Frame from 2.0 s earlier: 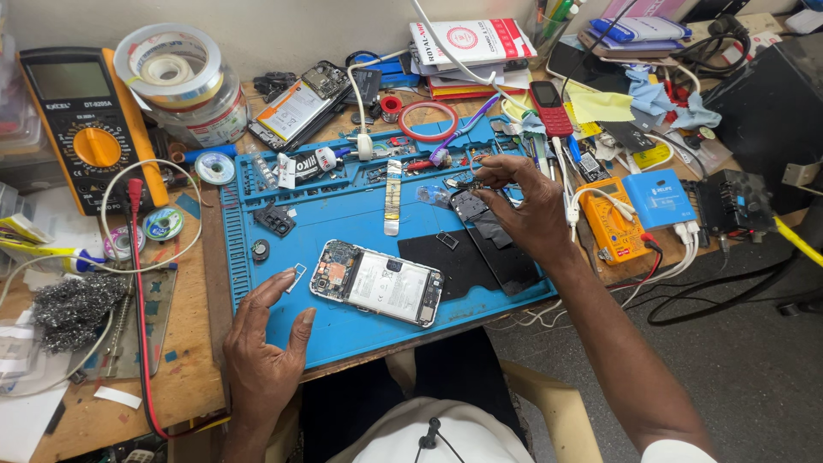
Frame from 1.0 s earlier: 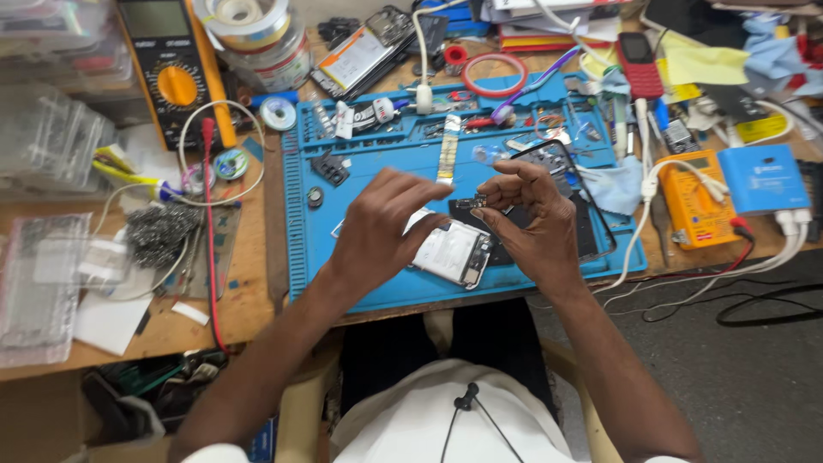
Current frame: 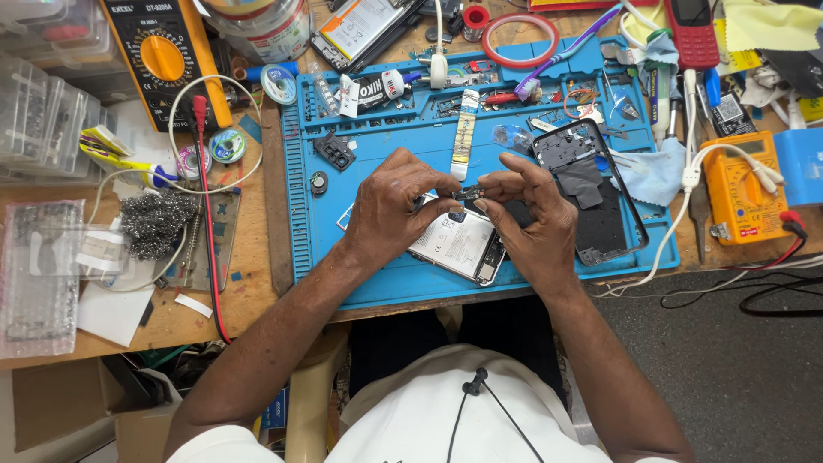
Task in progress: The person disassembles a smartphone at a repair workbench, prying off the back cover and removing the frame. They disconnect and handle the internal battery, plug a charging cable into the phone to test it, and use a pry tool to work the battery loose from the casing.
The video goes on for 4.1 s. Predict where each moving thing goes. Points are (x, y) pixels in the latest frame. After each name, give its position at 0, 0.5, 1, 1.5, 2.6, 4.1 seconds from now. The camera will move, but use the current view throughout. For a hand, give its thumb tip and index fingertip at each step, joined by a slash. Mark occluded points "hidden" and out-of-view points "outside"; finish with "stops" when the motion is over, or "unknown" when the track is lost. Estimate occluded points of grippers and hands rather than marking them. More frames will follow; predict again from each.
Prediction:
right hand: (478, 205)/(502, 158) (480, 205)/(504, 160) (480, 205)/(502, 162) (490, 194)/(508, 151) (479, 206)/(491, 167) (488, 208)/(489, 188)

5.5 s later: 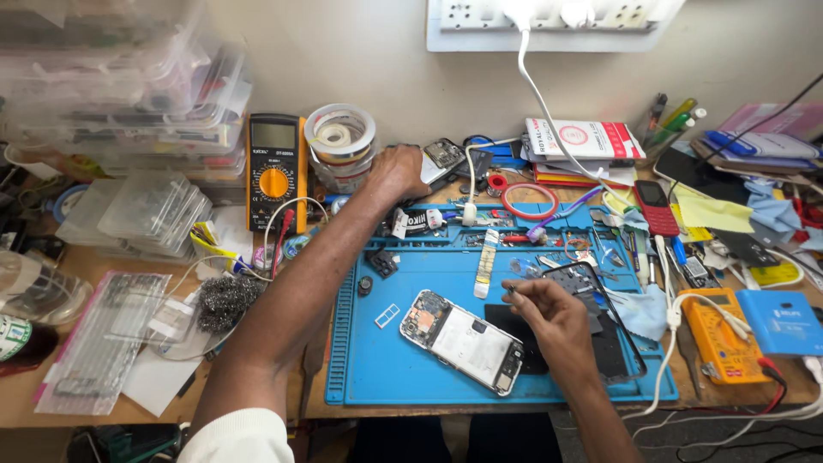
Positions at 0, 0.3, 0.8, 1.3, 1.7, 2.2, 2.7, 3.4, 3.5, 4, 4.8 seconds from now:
small charging circuit board: (511, 293) (521, 312) (520, 315) (522, 299) (517, 273) (503, 289) (489, 305) (499, 331) (472, 343) (478, 308) (488, 305)
opened phone with yellow-edged battery and orange flex cable: (428, 167) (428, 168) (425, 147) (448, 211) (456, 232) (478, 258) (467, 245) stops
phone motherboard: (444, 153) (443, 150) (451, 179) hidden hidden hidden hidden hidden hidden hidden hidden
left hand: (425, 192)/(413, 172) (429, 194)/(409, 164) (416, 179)/(400, 131) (438, 219)/(432, 205) (444, 249)/(433, 217) (471, 278)/(452, 227) (467, 282)/(440, 224) (475, 294)/(433, 220) (474, 293)/(431, 224) (471, 304)/(434, 226) (473, 305)/(437, 229)
right hand: (516, 297)/(514, 293) (528, 319)/(528, 311) (525, 322)/(525, 316) (534, 308)/(534, 291) (526, 280)/(524, 267) (585, 311)/(585, 295) (503, 304)/(500, 291) (518, 332)/(508, 319) (491, 345)/(481, 332) (496, 320)/(495, 302) (489, 316)/(504, 299)

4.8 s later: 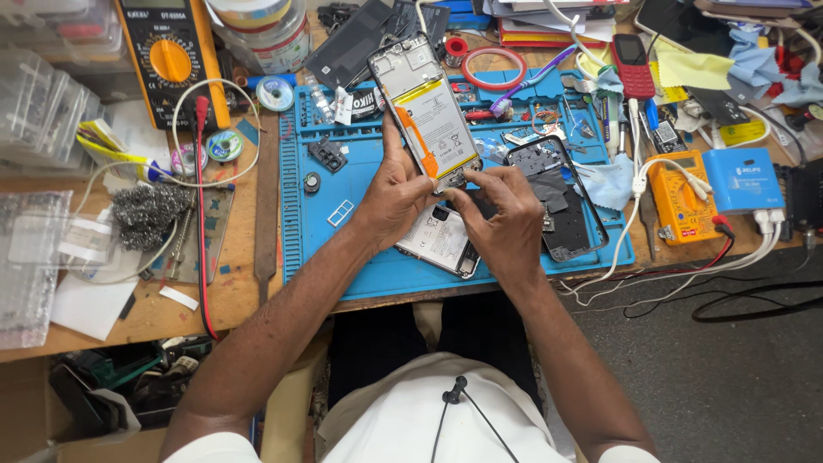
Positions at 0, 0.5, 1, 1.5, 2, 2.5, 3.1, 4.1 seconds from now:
opened phone with yellow-edged battery and orange flex cable: (426, 113) (426, 113) (431, 119) (432, 116) (432, 118) (435, 117) (432, 112) (443, 119)
left hand: (434, 184)/(388, 102) (435, 188)/(387, 101) (449, 192)/(392, 107) (450, 190)/(392, 103) (448, 190)/(389, 107) (448, 193)/(397, 102) (449, 186)/(397, 95) (452, 198)/(412, 110)
right hand: (451, 194)/(466, 173) (471, 187)/(471, 172) (482, 187)/(475, 173) (479, 184)/(482, 173) (473, 179)/(485, 154) (476, 183)/(474, 169) (472, 177)/(480, 147) (468, 190)/(472, 152)

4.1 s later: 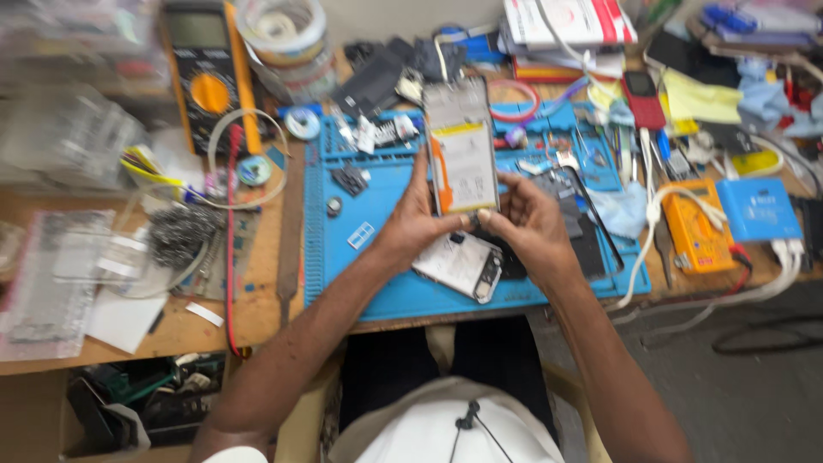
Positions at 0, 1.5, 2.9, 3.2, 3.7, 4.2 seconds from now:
small charging circuit board: (471, 219) (404, 198) hidden (407, 213) (396, 230) (390, 235)
opened phone with yellow-edged battery and orange flex cable: (460, 149) (387, 141) (395, 156) (393, 158) (385, 173) (382, 179)
phone motherboard: hidden hidden (396, 105) (387, 104) (387, 121) (388, 129)
left hand: (469, 224)/(431, 140) (390, 144)/(378, 107) (399, 155)/(385, 115) (387, 136)/(389, 115) (367, 117)/(385, 135) (371, 118)/(381, 137)
right hand: (484, 217)/(488, 180) (415, 86)/(413, 69) (406, 103)/(400, 82) (402, 103)/(408, 64) (407, 123)/(404, 107) (406, 130)/(406, 122)

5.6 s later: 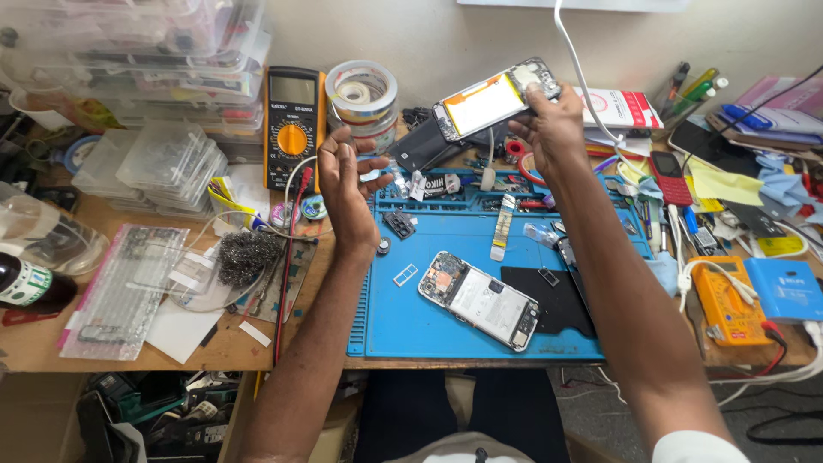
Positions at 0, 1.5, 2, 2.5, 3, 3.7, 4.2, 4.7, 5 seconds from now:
opened phone with yellow-edged battery and orange flex cable: (495, 99) (426, 145) stops
phone motherboard: (532, 80) (455, 123) stops
opened white phone with white battery: (478, 300) (478, 300) (478, 300) (478, 300) (478, 300) (478, 300) (483, 305) (490, 297) (498, 286)
black phone frame: (579, 280) (579, 280) (602, 289) (599, 293) (599, 293) (608, 252) (580, 237) stops
dark SIM tray: (549, 277) (646, 281) (580, 316) stops
left hand: (342, 148)/(349, 129) (405, 176)/(401, 168) (425, 187)/(416, 182) (371, 157)/(364, 145) (398, 170)/(389, 154) (425, 183)/(419, 172) (438, 258)/(434, 224) (426, 305)/(395, 265) (428, 272)/(461, 246)
right hand: (526, 78)/(530, 72) (648, 295)/(654, 287) (609, 317)/(616, 307) (555, 210)/(553, 200) (507, 117)/(508, 110) (621, 324)/(657, 270) (515, 307)/(519, 285) (523, 279)/(524, 281) (536, 277)/(526, 276)

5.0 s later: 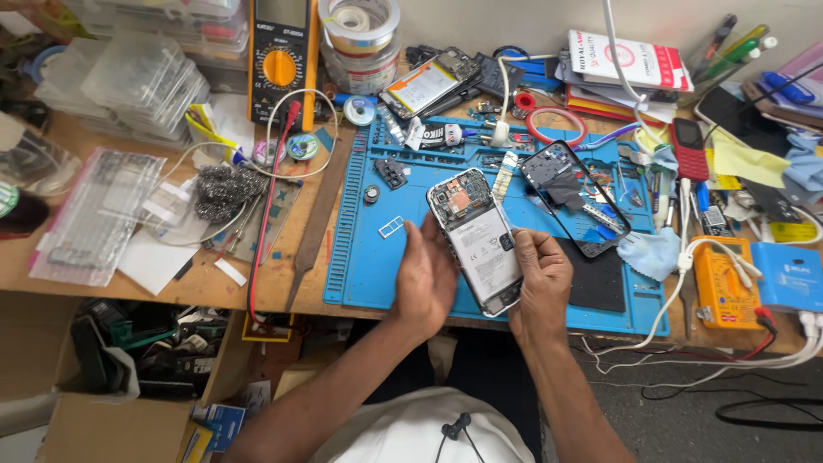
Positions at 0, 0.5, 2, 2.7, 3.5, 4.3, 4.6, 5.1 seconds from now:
opened white phone with white battery: (480, 242) (449, 241) (428, 228) (377, 212) (431, 221) (417, 214) (475, 267) (605, 384)
white charging cable: (756, 375) (756, 375) (756, 375) (756, 375) (799, 434) outside outside outside
thin black cable: hidden hidden (802, 391) (706, 409) (740, 398) (799, 412) (752, 406) outside
left hand: (408, 220)/(447, 198) (391, 215)/(451, 194) (437, 252)/(442, 214) (382, 225)/(397, 203) (417, 229)/(466, 226) (448, 242)/(471, 243) (493, 251)/(506, 248) (615, 378)/(623, 370)
right hand: (521, 236)/(512, 235) (540, 268)/(532, 255) (711, 241)/(720, 233) (701, 407)/(699, 393) (698, 381)/(725, 370) outside outside (795, 435)/(809, 406)

